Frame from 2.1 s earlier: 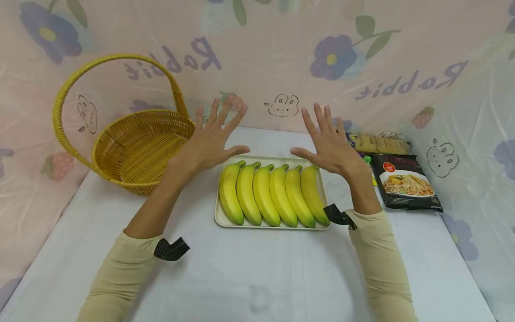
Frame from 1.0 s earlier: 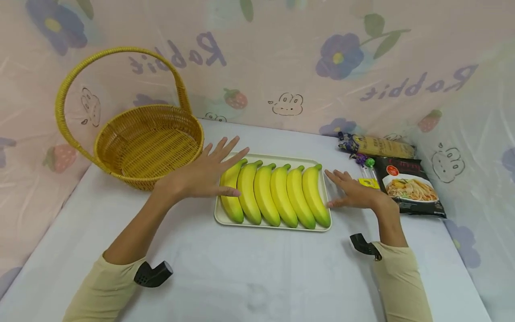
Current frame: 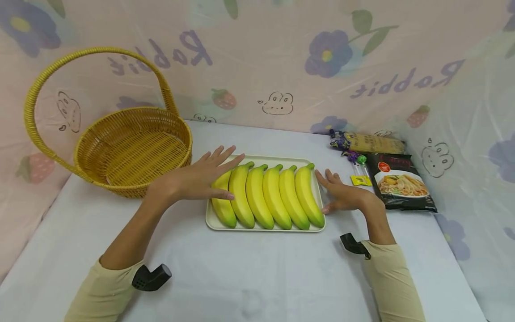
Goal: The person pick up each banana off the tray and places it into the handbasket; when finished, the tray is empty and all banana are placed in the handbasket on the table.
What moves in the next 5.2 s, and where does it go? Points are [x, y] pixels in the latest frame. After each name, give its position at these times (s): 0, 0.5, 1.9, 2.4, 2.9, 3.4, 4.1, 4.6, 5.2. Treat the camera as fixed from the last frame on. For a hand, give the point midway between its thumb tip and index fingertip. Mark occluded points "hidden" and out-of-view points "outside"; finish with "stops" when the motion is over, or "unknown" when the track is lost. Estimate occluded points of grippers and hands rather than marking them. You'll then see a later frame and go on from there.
yellow banana with green tips: [220, 195] [220, 195] [218, 195] [217, 194] [215, 185] [219, 165] [211, 151] [196, 139] [161, 126]
left hand: [239, 177] [238, 173] [230, 173] [228, 172] [232, 165] [232, 146] [227, 133] [209, 128] [172, 121]

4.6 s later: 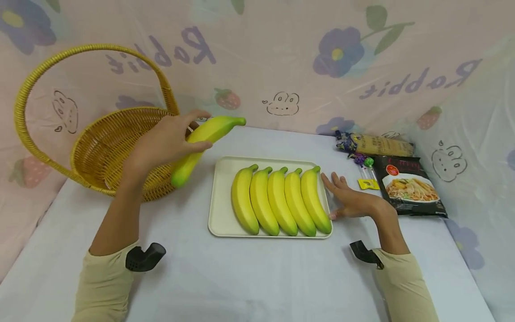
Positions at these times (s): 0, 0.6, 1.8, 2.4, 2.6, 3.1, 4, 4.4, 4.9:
yellow banana with green tips: [199, 143] [162, 129] [125, 138] stops
left hand: [212, 130] [173, 122] [128, 134] [122, 133] [121, 133] [125, 133] [144, 124] [164, 122] [195, 127]

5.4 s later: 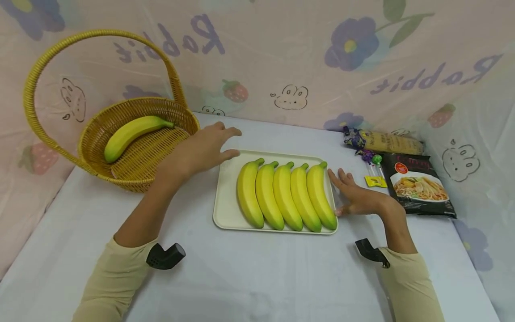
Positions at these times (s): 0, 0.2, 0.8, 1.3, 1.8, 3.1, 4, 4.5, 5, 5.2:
yellow banana with green tips: [246, 193] [246, 193] [246, 193] [246, 193] [247, 193] [239, 187] [237, 168] [233, 158] [216, 140] [204, 136]
left hand: [240, 144] [247, 153] [258, 168] [260, 165] [261, 168] [251, 166] [251, 147] [252, 138] [235, 135] [221, 113]

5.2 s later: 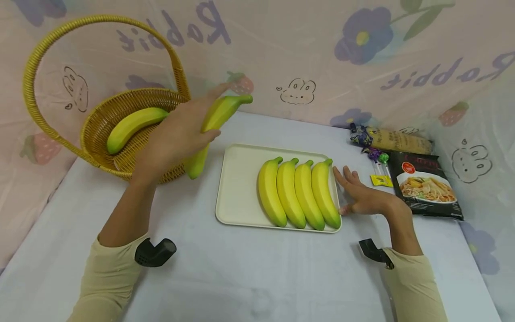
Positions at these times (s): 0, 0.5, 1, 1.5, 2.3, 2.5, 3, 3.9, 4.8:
yellow banana with green tips: [208, 130] [194, 117] [180, 112] [153, 104] [145, 126] [145, 129] [146, 128] [143, 132] [143, 132]
left hand: [226, 107] [201, 97] [187, 94] [159, 97] [154, 123] [152, 126] [152, 124] [149, 123] [171, 116]

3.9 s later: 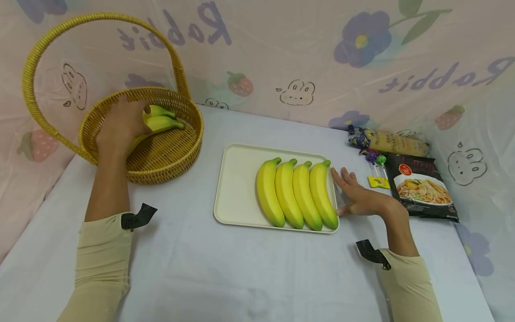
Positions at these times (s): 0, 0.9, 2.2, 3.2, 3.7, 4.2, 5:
yellow banana with green tips: [266, 191] [266, 191] [266, 191] [266, 191] [266, 192] [262, 191] [260, 181]
left hand: [149, 122] [171, 115] [242, 138] [272, 179] [275, 187] [272, 186] [272, 178]

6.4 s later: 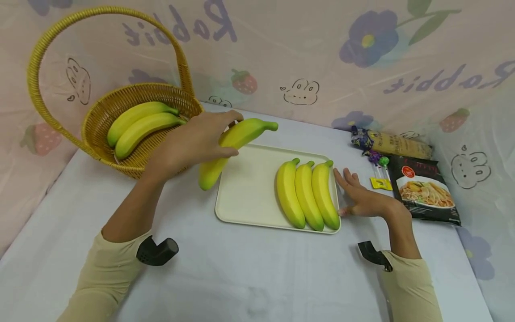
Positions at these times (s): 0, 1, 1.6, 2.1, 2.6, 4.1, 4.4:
yellow banana with green tips: [229, 145] [193, 117] [177, 113] [161, 115] [157, 125] [157, 136] [157, 136]
left hand: [242, 137] [209, 111] [193, 104] [174, 107] [168, 120] [159, 134] [159, 135]

